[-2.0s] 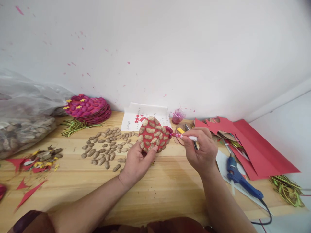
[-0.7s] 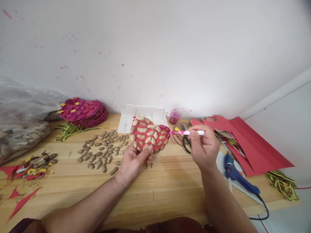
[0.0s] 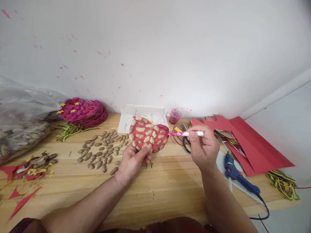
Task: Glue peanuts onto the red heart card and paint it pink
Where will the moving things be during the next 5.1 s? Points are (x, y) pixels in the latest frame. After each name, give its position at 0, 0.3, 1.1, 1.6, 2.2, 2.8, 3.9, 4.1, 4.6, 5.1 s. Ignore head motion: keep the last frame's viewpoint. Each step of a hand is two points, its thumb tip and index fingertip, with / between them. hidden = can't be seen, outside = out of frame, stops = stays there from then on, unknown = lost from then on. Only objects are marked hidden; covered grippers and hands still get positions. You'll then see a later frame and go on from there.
white-handled paintbrush: (186, 134) (188, 131) (191, 130) (191, 131) (190, 131) (192, 130) (184, 133) (179, 135) (179, 137) (179, 138)
left hand: (153, 145)/(148, 149) (154, 145)/(148, 149) (153, 145)/(147, 150) (152, 144)/(146, 149) (152, 144)/(147, 151) (152, 144)/(147, 151) (158, 147)/(151, 150) stops
right hand: (190, 132)/(189, 132) (193, 130)/(191, 130) (198, 127)/(194, 129) (199, 126)/(194, 130) (200, 126)/(194, 129) (200, 125)/(195, 128) (187, 133)/(185, 132) (183, 135)/(181, 135) (180, 136)/(179, 136) (179, 137)/(177, 137)

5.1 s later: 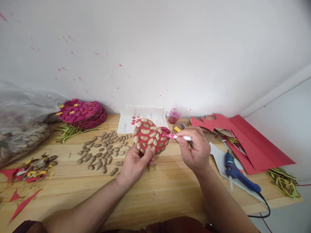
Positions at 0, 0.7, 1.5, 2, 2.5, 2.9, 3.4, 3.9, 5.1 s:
white-handled paintbrush: (178, 137) (179, 135) (182, 133) stops
right hand: (179, 137)/(176, 137) (181, 136)/(179, 135) (185, 134)/(183, 133) (188, 133)/(186, 133) (187, 133)/(186, 132) (185, 134)/(184, 133) stops

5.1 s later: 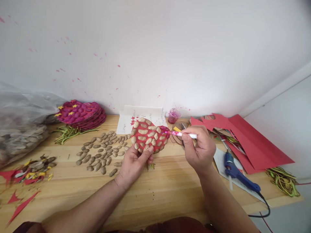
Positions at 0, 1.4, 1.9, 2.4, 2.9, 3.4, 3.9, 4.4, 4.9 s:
white-handled paintbrush: (181, 134) (180, 134) (178, 135) (181, 133) (178, 134) (180, 133) (181, 133) (180, 133) (185, 110)
right hand: (183, 135)/(181, 134) (183, 134)/(182, 134) (182, 134)/(181, 133) (183, 134)/(182, 133) (182, 134)/(180, 133) (183, 134)/(181, 133) (184, 133)/(183, 132) (183, 133)/(182, 132) (187, 105)/(186, 108)

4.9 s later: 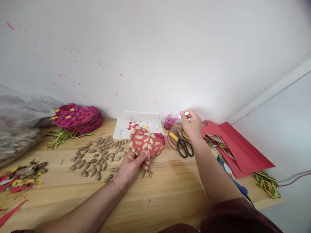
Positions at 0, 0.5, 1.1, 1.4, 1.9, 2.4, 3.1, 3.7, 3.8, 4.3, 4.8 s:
white-handled paintbrush: (180, 116) (176, 116) (184, 119) (181, 135) (175, 141) (177, 140) (174, 141) (176, 140) (173, 142) stops
right hand: (182, 112)/(181, 115) (174, 113)/(175, 117) (185, 114)/(184, 118) (188, 131)/(184, 133) (177, 141)/(176, 139) (180, 139)/(178, 139) (176, 141)/(175, 140) (177, 141)/(176, 139) (176, 142)/(175, 141) (173, 144)/(172, 143) (173, 144)/(171, 144)

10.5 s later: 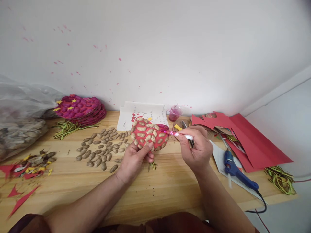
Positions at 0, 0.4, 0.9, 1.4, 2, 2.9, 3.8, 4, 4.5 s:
white-handled paintbrush: (178, 135) (181, 133) (176, 138) (174, 140) (175, 139) (175, 139) (180, 135) (179, 134) (182, 134)
right hand: (180, 135)/(179, 134) (181, 134)/(181, 133) (178, 137)/(176, 137) (174, 139)/(173, 140) (175, 138)/(174, 139) (176, 137)/(175, 137) (182, 134)/(180, 135) stops

